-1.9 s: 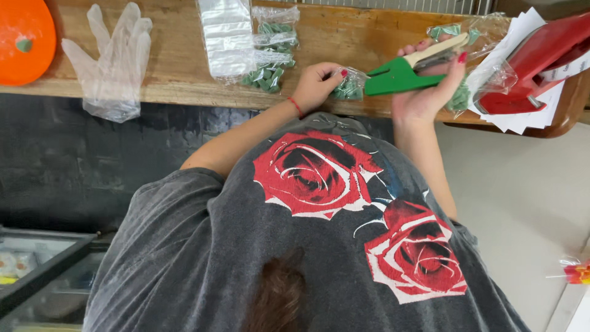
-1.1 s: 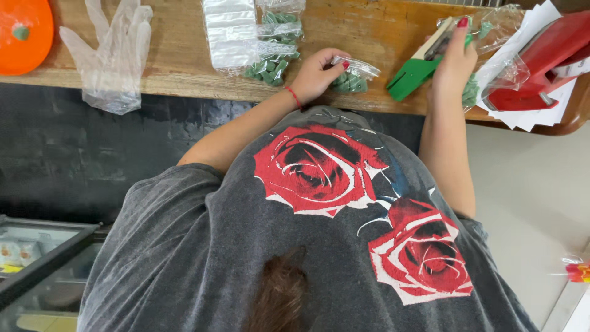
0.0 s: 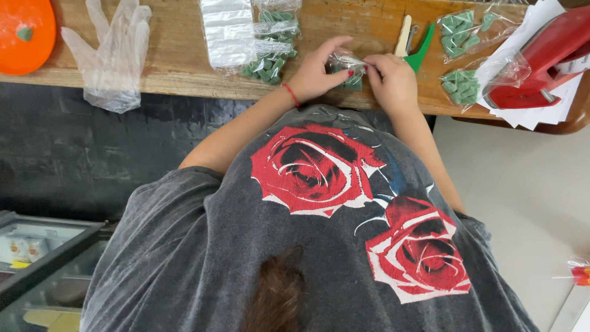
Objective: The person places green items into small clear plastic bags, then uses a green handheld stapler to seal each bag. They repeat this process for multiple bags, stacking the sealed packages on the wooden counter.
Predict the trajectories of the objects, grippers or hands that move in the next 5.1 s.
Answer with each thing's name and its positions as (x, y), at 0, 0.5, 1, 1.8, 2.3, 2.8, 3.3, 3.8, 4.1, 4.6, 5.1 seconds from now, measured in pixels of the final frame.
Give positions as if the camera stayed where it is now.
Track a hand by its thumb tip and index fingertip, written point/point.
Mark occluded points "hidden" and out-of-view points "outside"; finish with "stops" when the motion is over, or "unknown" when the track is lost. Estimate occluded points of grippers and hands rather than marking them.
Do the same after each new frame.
green and cream handheld stapler: (412, 50) (412, 50) (412, 50) (412, 50) (412, 50) (391, 67) (386, 66) (429, 92) (421, 99) (408, 102) (378, 57)
small clear bag of green pieces: (348, 71) (345, 75) (343, 75) (345, 77) (352, 75) (354, 81) (354, 84) (352, 83) (352, 84) (352, 79) (348, 82)
left hand: (348, 73)/(352, 40) (331, 57)/(337, 55) (324, 61)/(334, 59) (339, 64)/(341, 46) (341, 61)/(341, 63) (340, 65)/(342, 62) (338, 70)/(341, 66) (335, 70)/(337, 66) (335, 70)/(338, 66) (337, 65)/(340, 62) (341, 68)/(344, 68)
right hand: (370, 66)/(365, 62) (376, 67)/(368, 65) (373, 72)/(364, 73) (365, 72)/(364, 76) (375, 66)/(387, 52) (413, 54)/(416, 55) (388, 61)/(392, 52) (451, 75)/(437, 79) (454, 85)/(431, 81) (473, 89)/(429, 60) (426, 31)/(403, 20)

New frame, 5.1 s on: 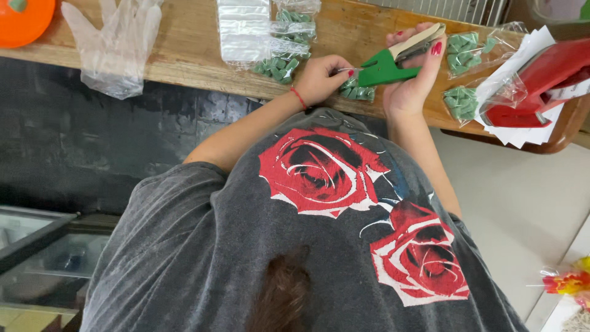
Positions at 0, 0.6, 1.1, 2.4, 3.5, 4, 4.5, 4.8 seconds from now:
green and cream handheld stapler: (396, 63) (391, 67) (393, 66) (476, 174) (423, 85) (428, 85) stops
small clear bag of green pieces: (357, 87) (358, 88) (360, 91) hidden (332, 39) stops
small clear bag of green pieces: (470, 51) (470, 51) (470, 51) (459, 65) (352, 75) (360, 80) (366, 93) (358, 100)
left hand: (349, 73)/(352, 73) (354, 73)/(356, 74) (353, 78)/(355, 78) (474, 50)/(476, 15) (340, 77)/(340, 70) (349, 81)/(346, 74) (350, 88)/(355, 89) (342, 98)/(342, 94)
right hand: (442, 44)/(420, 31) (425, 40)/(407, 41) (437, 39)/(412, 41) (531, 193)/(515, 164) (390, 58)/(424, 30) (368, 84)/(369, 77) (383, 95)/(377, 88) (377, 107)/(367, 107)

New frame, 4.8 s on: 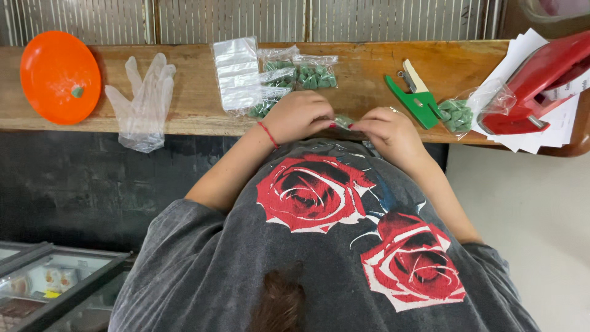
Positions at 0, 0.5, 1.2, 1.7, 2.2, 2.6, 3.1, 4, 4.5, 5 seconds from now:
small clear bag of green pieces: (343, 123) (343, 146) (347, 123) (345, 122) (346, 115) stops
left hand: (331, 123)/(330, 119) (332, 148)/(325, 142) (333, 121)/(322, 115) (334, 125)/(338, 106) (340, 112)/(345, 107) (335, 101)/(342, 95) (334, 93)/(340, 90) (329, 96)/(338, 90) (332, 96)/(336, 98) (338, 99)/(334, 95)
right hand: (363, 127)/(353, 128) (360, 139)/(361, 137) (373, 115)/(365, 113) (356, 116)/(358, 111) (352, 116)/(360, 91) (361, 105)/(356, 101) (363, 105)/(358, 100) (368, 103)/(366, 94) (368, 109)/(364, 105) (373, 103)/(371, 96)

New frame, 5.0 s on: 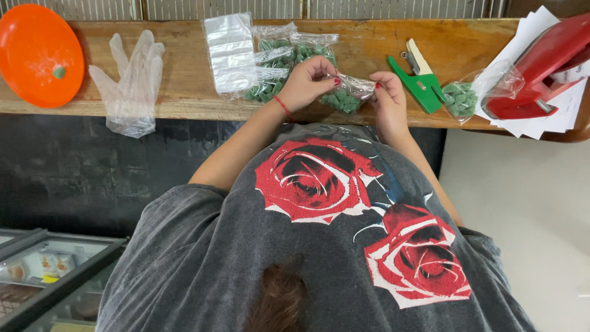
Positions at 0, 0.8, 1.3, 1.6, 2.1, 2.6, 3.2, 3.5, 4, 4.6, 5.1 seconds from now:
green and cream handheld stapler: (419, 78) (419, 78) (419, 78) (419, 78) (419, 78) (419, 78) (419, 78) (419, 78) (415, 74) (438, 78) (373, 68)
right hand: (375, 87)/(373, 79) (364, 85)/(360, 79) (364, 89)/(366, 80) (367, 91)/(364, 90) (369, 96)/(364, 97) (368, 96)/(363, 98) (360, 93)/(359, 93) (362, 91)/(361, 89) (380, 77)/(409, 50) (483, 67)/(478, 34) (386, 54)/(387, 35)

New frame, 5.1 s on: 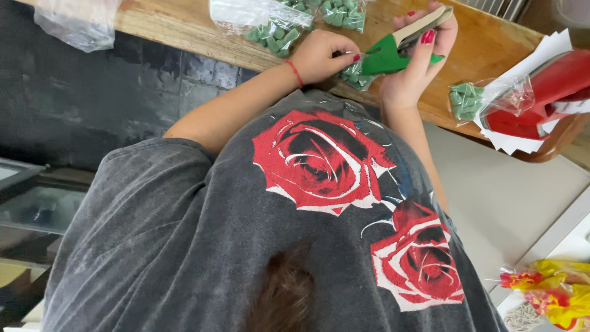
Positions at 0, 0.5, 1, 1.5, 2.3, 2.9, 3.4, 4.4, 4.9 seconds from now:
green and cream handheld stapler: (401, 48) (398, 50) (396, 54) (474, 94) (417, 69) (434, 61) stops
small clear bag of green pieces: (358, 76) (356, 73) (354, 75) (350, 67) (333, 54) (323, 37) stops
small clear bag of green pieces: (471, 101) (471, 101) (471, 101) (471, 101) (471, 101) (471, 101) (468, 86) (398, 78) (381, 89)
left hand: (357, 57)/(357, 59) (357, 58)/(357, 61) (356, 61)/(353, 64) (344, 54)/(342, 59) (334, 65)/(341, 54) (337, 89)/(345, 80) (365, 78)/(387, 68) (375, 69)/(367, 65) (369, 91)/(358, 88)
right hand: (427, 35)/(434, 11) (430, 29)/(428, 22) (440, 15)/(420, 34) (537, 105)/(533, 74) (362, 76)/(383, 33) (510, 91)/(552, 85) (468, 106)/(470, 103) (423, 91)/(422, 92) (403, 92)/(400, 92)

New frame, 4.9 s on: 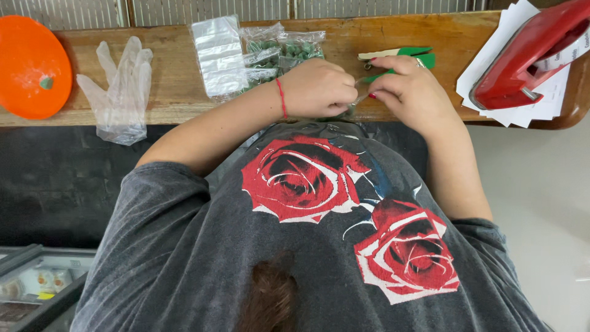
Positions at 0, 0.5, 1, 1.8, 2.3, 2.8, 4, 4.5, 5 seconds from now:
small clear bag of green pieces: (359, 95) (361, 85) (353, 78) (349, 85) (345, 88) (343, 86) (342, 90) (343, 92) (345, 96)
left hand: (345, 99)/(335, 99) (341, 84)/(337, 76) (338, 83)/(341, 84) (339, 82)/(350, 77) (334, 76)/(346, 72) (331, 78)/(342, 70) (333, 75)/(328, 70) (329, 83)/(331, 79) (319, 85)/(329, 86)
right hand: (376, 92)/(373, 93) (388, 92)/(384, 90) (353, 84)/(347, 76) (365, 86)/(374, 85) (341, 115)/(357, 65) (360, 82)/(354, 80) (356, 86)/(354, 81) (360, 85)/(359, 80) (365, 92)/(361, 89)

